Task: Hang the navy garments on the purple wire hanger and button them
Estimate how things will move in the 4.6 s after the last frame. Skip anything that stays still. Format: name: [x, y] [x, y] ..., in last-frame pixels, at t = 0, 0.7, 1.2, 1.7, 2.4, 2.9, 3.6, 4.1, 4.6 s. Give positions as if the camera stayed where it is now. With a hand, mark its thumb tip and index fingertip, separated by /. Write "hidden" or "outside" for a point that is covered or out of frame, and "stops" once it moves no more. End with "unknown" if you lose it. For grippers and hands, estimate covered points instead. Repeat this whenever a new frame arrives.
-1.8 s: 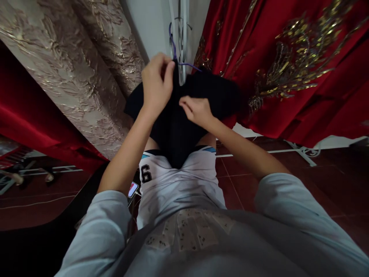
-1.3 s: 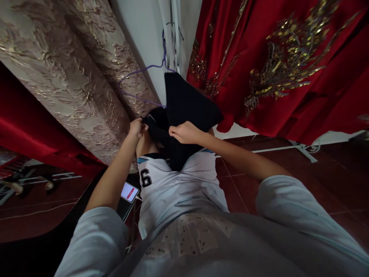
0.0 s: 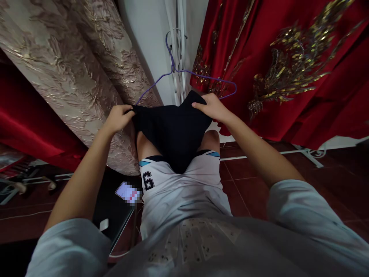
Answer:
navy garment: [175, 132] [177, 134] [188, 120] [182, 119] [167, 161] [179, 124] [178, 121] [173, 126] [174, 125]
purple wire hanger: [179, 83] [182, 84] [178, 74] [177, 74] [156, 113] [202, 85] [183, 83] stops
left hand: [133, 115]/[133, 117] [152, 95]/[153, 86] [150, 80]/[152, 86] [152, 87]/[146, 88] [172, 100]/[167, 112] unknown

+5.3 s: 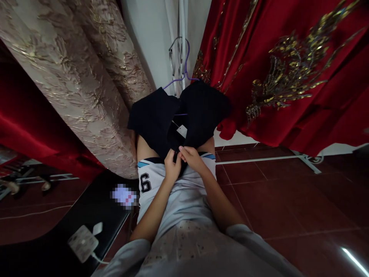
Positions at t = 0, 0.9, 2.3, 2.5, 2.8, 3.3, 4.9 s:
navy garment: [179, 122] [179, 120] [177, 119] [189, 121] [189, 152] [187, 147] [187, 124]
left hand: [182, 154]/[182, 151] [178, 153]/[179, 156] [133, 87]/[137, 95] unknown
right hand: [179, 147]/[181, 157] [183, 151]/[181, 156] [178, 129]/[176, 135] [178, 136]/[177, 141] [195, 135]/[194, 130] [192, 124]/[186, 122] unknown

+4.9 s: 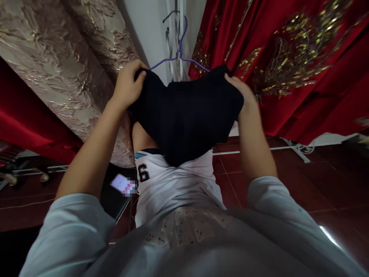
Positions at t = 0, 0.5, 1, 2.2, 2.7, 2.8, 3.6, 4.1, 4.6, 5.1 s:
navy garment: [184, 114] [184, 111] [194, 98] [177, 105] [178, 107] [178, 107] [177, 107] [177, 108] [173, 109] [176, 111]
purple wire hanger: [179, 65] [183, 63] [199, 29] [173, 70] stops
left hand: [153, 75]/[147, 70] [146, 69]/[139, 81] [163, 54]/[170, 56] [170, 111]/[170, 103] [173, 122]/[174, 120] [169, 122]/[171, 117] [179, 126]/[160, 116] [181, 136]/[179, 134] [181, 137]/[183, 136] [173, 74]/[170, 77]

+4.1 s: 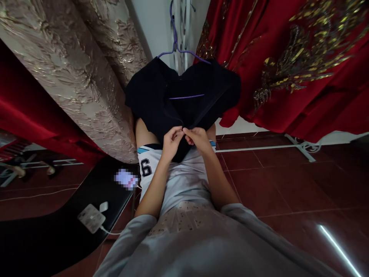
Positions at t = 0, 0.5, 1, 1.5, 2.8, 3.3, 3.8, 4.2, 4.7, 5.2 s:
navy garment: [182, 102] [177, 103] [181, 104] [188, 106] [175, 121] [186, 106] [183, 103] [186, 96] [171, 116] [161, 130]
purple wire hanger: [179, 62] [179, 62] [179, 62] [179, 62] [186, 63] [178, 56] [178, 52] [175, 33] [127, 59] [147, 94]
left hand: [185, 131]/[183, 129] [185, 132]/[186, 131] [179, 65]/[176, 67] unknown
right hand: [181, 128]/[186, 137] [189, 51]/[186, 71] [181, 80]/[183, 90] [184, 111]/[184, 116] [193, 95]/[198, 102] [236, 64]/[233, 84] [246, 51]/[226, 77] [236, 49]/[231, 63] [181, 90]/[177, 94] [189, 104]/[190, 108]

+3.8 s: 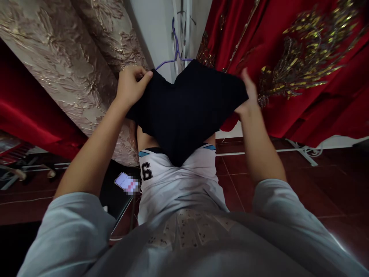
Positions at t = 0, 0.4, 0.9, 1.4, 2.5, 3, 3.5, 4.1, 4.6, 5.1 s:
navy garment: [183, 109] [186, 103] [172, 121] [161, 135] [177, 110] [185, 103] [185, 108] [186, 107] [185, 107] [192, 104]
purple wire hanger: [178, 63] [175, 48] [131, 70] [148, 104] [192, 65] stops
left hand: [153, 71]/[148, 79] [159, 70]/[152, 60] [142, 71]/[144, 80] [153, 100]/[153, 95] [166, 110]/[154, 121] [178, 111]/[171, 117] [181, 123]/[176, 135] [179, 122]/[172, 116] [180, 133]/[175, 135] [197, 124]/[182, 123]
right hand: [242, 61]/[224, 84] [232, 60]/[229, 73] [181, 98]/[177, 101] [188, 110]/[190, 114] [216, 80]/[211, 85] [230, 75]/[226, 77] [186, 128]/[192, 124] [187, 142]/[185, 135] [185, 146]/[192, 152] [204, 149]/[206, 153]

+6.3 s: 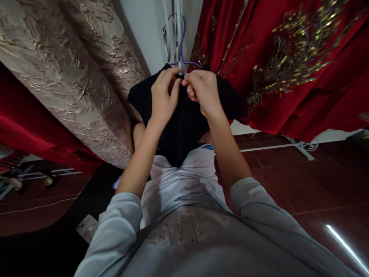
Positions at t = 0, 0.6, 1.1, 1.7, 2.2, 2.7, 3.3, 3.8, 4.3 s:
navy garment: [182, 114] [193, 107] [181, 143] [177, 127] [187, 116] [182, 112] [172, 139] [172, 114] [181, 112]
purple wire hanger: [182, 66] [182, 66] [182, 66] [182, 66] [180, 69] [180, 67] [160, 89] [149, 75] [173, 73]
left hand: [183, 88]/[178, 84] [149, 114]/[148, 114] [185, 113]/[184, 115] [137, 104]/[141, 106] [156, 76]/[151, 77] [155, 72]/[152, 75] [160, 72]/[173, 89] [131, 73]/[130, 69] [174, 129]/[170, 130]
right hand: [186, 75]/[184, 86] [183, 116]/[181, 122] [176, 128]/[173, 128] [195, 103]/[201, 108] [229, 86]/[230, 85] [229, 76]/[219, 86] [185, 147]/[182, 139] [200, 69]/[200, 76] [239, 98]/[243, 91]

